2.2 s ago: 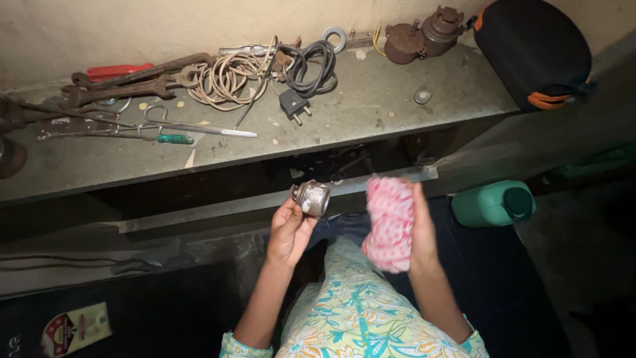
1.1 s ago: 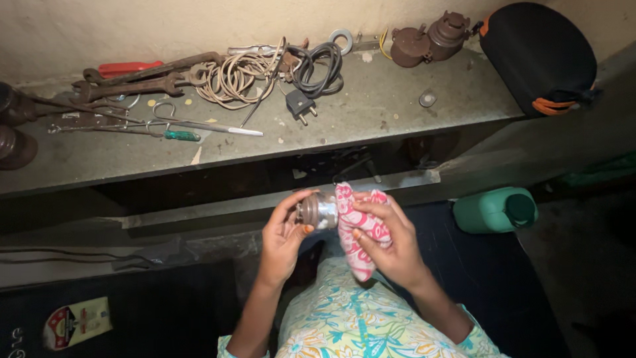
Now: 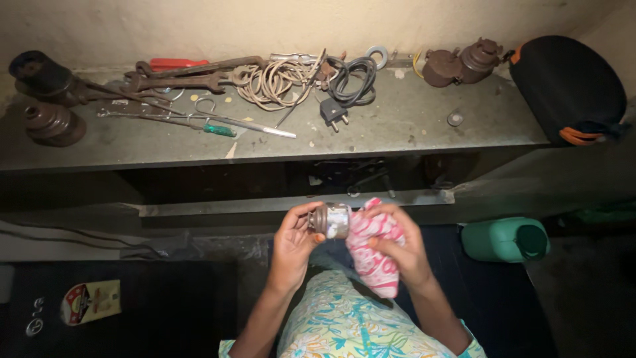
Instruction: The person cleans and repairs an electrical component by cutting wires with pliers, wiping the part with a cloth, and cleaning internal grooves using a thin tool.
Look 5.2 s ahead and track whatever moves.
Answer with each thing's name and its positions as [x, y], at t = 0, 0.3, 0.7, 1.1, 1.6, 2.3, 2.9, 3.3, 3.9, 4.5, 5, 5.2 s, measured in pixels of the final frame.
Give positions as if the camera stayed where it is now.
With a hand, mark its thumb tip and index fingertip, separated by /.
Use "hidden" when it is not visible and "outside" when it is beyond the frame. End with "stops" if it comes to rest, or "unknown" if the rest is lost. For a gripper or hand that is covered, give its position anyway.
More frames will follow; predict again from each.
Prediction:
brown metallic bulb holder with white label: [332, 221] [342, 234] [336, 222] [341, 224] [343, 221] [338, 222] [346, 226] [336, 223] [342, 235] [346, 234] [336, 233] [318, 230]
pink and white patterned cloth: [376, 247] [395, 250] [378, 250] [387, 226] [369, 232] [392, 228] [379, 232] [400, 223] [382, 255] [383, 258] [381, 248] [375, 251]
small brown notched holder cap: [313, 220] [315, 221] [317, 222] [321, 224] [328, 219] [340, 222] [342, 220] [343, 219] [361, 235] [367, 235] [370, 229] [376, 227]
left hand: [326, 235]/[318, 204] [329, 246]/[331, 225] [330, 234]/[325, 207] [333, 234]/[330, 209] [336, 231]/[327, 203] [339, 239]/[331, 205] [332, 242]/[343, 210] [349, 242]/[322, 200] [341, 259]/[349, 223] [346, 258]/[342, 212] [326, 245]/[333, 213] [292, 222]/[332, 220]
right hand: [371, 245]/[367, 219] [396, 232]/[372, 209] [381, 238]/[376, 210] [380, 223]/[392, 197] [380, 213]/[368, 208] [384, 231]/[408, 200] [380, 250]/[370, 226] [392, 222]/[391, 204] [359, 256]/[367, 224] [363, 253]/[365, 228] [366, 243]/[369, 220] [370, 240]/[371, 219]

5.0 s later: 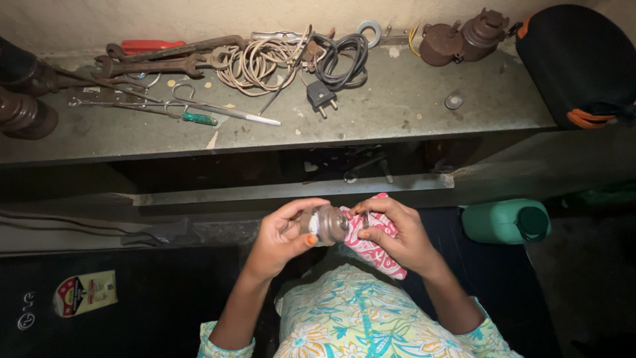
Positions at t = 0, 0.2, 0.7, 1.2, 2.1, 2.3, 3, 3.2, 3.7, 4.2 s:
brown metallic bulb holder with white label: [326, 225] [308, 222] [315, 264] [320, 243] [331, 237] [332, 234] [332, 231] [333, 231] [342, 229] [344, 228]
pink and white patterned cloth: [374, 239] [367, 241] [368, 242] [367, 236] [368, 227] [368, 227] [362, 219] [363, 218] [365, 219] [367, 246]
small brown notched holder cap: [362, 220] [368, 217] [369, 220] [364, 230] [357, 237] [358, 236] [353, 233] [354, 231] [366, 228] [366, 225]
left hand: [315, 238]/[323, 204] [279, 215]/[323, 211] [280, 260]/[339, 243] [301, 255]/[324, 218] [329, 258]/[330, 215] [333, 259]/[331, 212] [330, 237]/[327, 209] [329, 232]/[330, 215] [345, 246]/[338, 211] [345, 255]/[341, 217]
right hand: [359, 234]/[361, 210] [362, 231]/[363, 209] [364, 233]/[364, 211] [361, 240]/[362, 218] [356, 242]/[359, 226] [358, 241]/[360, 225] [353, 240]/[353, 221] stops

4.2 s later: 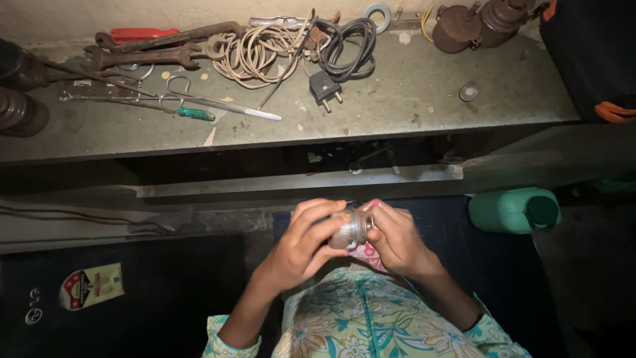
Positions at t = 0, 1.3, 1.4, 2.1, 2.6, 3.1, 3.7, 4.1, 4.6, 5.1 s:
brown metallic bulb holder with white label: [347, 229] [352, 236] [352, 235] [341, 225] [327, 210] [336, 213] [326, 213] [323, 212] [321, 218] [330, 226]
pink and white patterned cloth: [371, 247] [367, 209] [367, 209] [368, 214] [405, 208] [379, 210] [380, 215] [387, 216] [374, 229] [372, 242]
small brown notched holder cap: [370, 225] [377, 233] [377, 233] [365, 226] [333, 201] [351, 216] [347, 213] [343, 210] [331, 219] [341, 229]
left hand: [348, 256]/[344, 218] [356, 262]/[346, 212] [356, 262]/[348, 211] [336, 242]/[339, 204] [304, 217]/[325, 193] [331, 230]/[331, 192] [322, 232]/[318, 191] [320, 232]/[315, 191] [304, 235]/[318, 195] [309, 234]/[331, 204]
right hand: [367, 233]/[360, 219] [368, 246]/[368, 219] [367, 247]/[369, 217] [367, 243]/[367, 206] [462, 183]/[442, 157] [375, 218]/[379, 192] [376, 216]/[373, 200] [379, 215]/[377, 201] [368, 222]/[371, 205] [356, 249]/[361, 227]

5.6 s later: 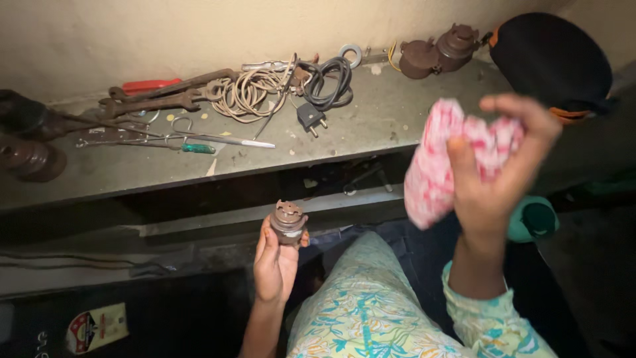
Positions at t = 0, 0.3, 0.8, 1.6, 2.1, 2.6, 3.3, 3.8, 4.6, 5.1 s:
brown metallic bulb holder with white label: [288, 224] [289, 229] [271, 237] [237, 254] [214, 263] [194, 258] [207, 249] [231, 251] [242, 256] [254, 256]
pink and white patterned cloth: [452, 159] [389, 90] [402, 86] stops
thin green-handled screwdriver: [174, 146] [174, 146] [174, 146] [174, 146] [178, 138] [271, 213] [296, 220] [302, 216] [299, 236] [297, 239]
small brown notched holder cap: [288, 211] [291, 216] [272, 224] [238, 243] [209, 253] [201, 254] [220, 244] [224, 238] [233, 241] [249, 240]
left hand: [266, 227]/[285, 208] [270, 235]/[285, 215] [252, 243]/[268, 224] [215, 264]/[234, 241] [194, 276]/[217, 244] [176, 275]/[193, 232] [203, 260]/[204, 225] [208, 255]/[215, 219] [227, 257]/[232, 228] [254, 253]/[252, 231]
right hand: [449, 140]/[500, 111] [378, 61]/[408, 15] [306, 156]/[305, 149] [194, 166]/[194, 150] [186, 147]/[184, 137] [292, 209]/[290, 200] [319, 220]/[314, 211] [314, 228]/[301, 215] [306, 252]/[291, 234] [313, 258]/[290, 237]

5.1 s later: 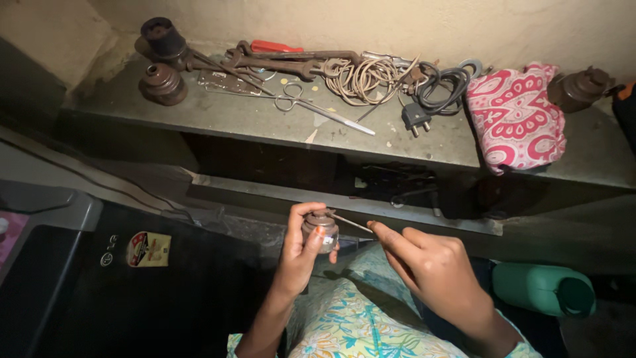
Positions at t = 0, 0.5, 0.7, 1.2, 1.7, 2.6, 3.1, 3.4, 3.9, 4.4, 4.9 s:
brown metallic bulb holder with white label: [320, 231] [323, 234] [326, 238] [328, 237] [323, 232] [317, 225] [329, 234] [331, 243] [315, 225] [327, 229] [342, 243]
thin green-handled screwdriver: [366, 229] [371, 222] [373, 224] [374, 222] [372, 232] [371, 237] [388, 237] [385, 237] [362, 238] [390, 219] [376, 206]
small brown notched holder cap: [320, 215] [324, 220] [328, 225] [329, 224] [329, 219] [323, 215] [332, 228] [333, 232] [317, 213] [337, 223] [355, 234]
left hand: [323, 228]/[323, 207] [340, 242]/[335, 213] [342, 249]/[340, 218] [344, 248]/[342, 217] [339, 242]/[333, 207] [335, 232]/[303, 199] [335, 249]/[331, 199] [330, 253]/[337, 209] [328, 227]/[305, 194] [346, 242]/[306, 199] [359, 259]/[332, 205]
right hand: [386, 250]/[373, 223] [399, 247]/[378, 218] [416, 258]/[378, 214] [422, 246]/[380, 213] [389, 249]/[370, 209] [375, 247]/[372, 210] [396, 247]/[384, 235] [395, 245]/[380, 236] [364, 248]/[355, 236] [375, 237]/[375, 230] [362, 248]/[357, 227]

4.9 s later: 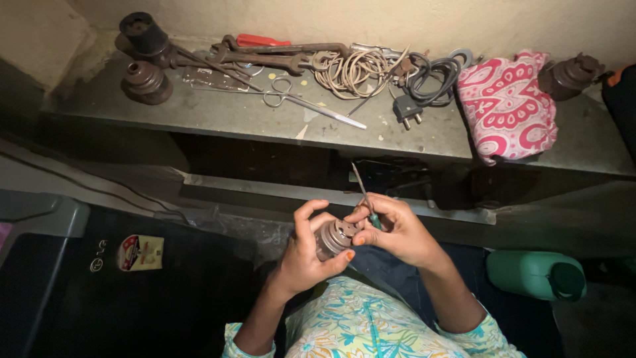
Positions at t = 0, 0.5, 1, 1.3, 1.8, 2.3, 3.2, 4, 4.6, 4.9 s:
brown metallic bulb holder with white label: [334, 239] [339, 242] [340, 251] [341, 253] [346, 261] [342, 250] [346, 239] [346, 240] [351, 245] [355, 247]
thin green-handled screwdriver: [368, 201] [368, 218] [383, 207] [373, 218] [372, 226] [372, 221] [366, 227] [376, 222] [381, 221] [392, 230]
small brown notched holder cap: [347, 230] [355, 233] [369, 228] [360, 240] [358, 238] [360, 242] [362, 236] [366, 236] [375, 239] [380, 242]
left hand: [352, 254]/[323, 201] [353, 261]/[329, 202] [350, 266]/[341, 212] [351, 268]/[344, 211] [343, 258]/[357, 223] [361, 269]/[338, 209] [358, 252]/[340, 212] [364, 254]/[340, 206] [364, 256]/[352, 220] [370, 264]/[357, 222]
right hand: [354, 243]/[349, 222] [360, 252]/[354, 221] [373, 243]/[363, 220] [367, 254]/[354, 231] [369, 261]/[359, 240] [364, 251]/[369, 237] [360, 246]/[366, 233] [364, 245]/[368, 233] [373, 249]/[371, 227] [375, 252]/[376, 231]

